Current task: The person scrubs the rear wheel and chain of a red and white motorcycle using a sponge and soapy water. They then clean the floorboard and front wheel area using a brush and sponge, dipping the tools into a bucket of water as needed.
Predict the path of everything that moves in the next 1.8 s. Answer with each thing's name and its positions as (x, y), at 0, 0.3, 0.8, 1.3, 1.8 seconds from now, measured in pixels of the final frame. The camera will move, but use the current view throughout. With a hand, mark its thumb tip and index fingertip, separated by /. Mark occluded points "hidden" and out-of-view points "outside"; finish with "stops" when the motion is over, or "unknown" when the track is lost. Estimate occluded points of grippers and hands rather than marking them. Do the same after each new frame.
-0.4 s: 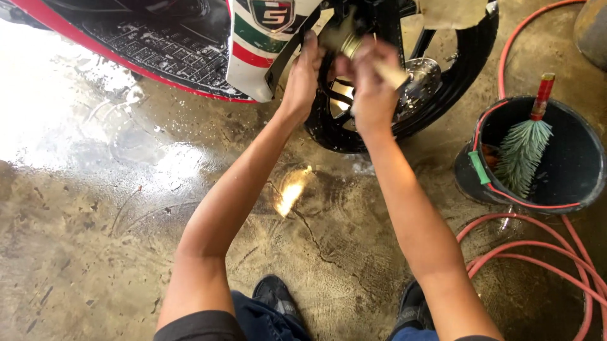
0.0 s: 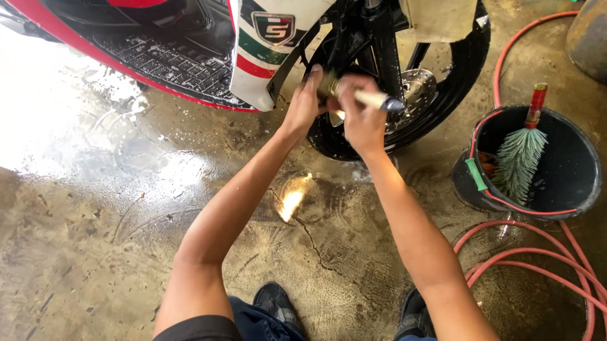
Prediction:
wooden-handled paintbrush: (353, 94) (368, 117) (368, 127) (360, 130) (359, 128)
left hand: (320, 69)/(333, 78) (326, 79)/(333, 86) (338, 100)/(340, 102) (339, 102)/(338, 101) (334, 99)/(330, 98)
right hand: (338, 85)/(339, 82) (360, 108)/(359, 106) (356, 123)/(355, 119) (352, 129)/(354, 124) (350, 127)/(352, 130)

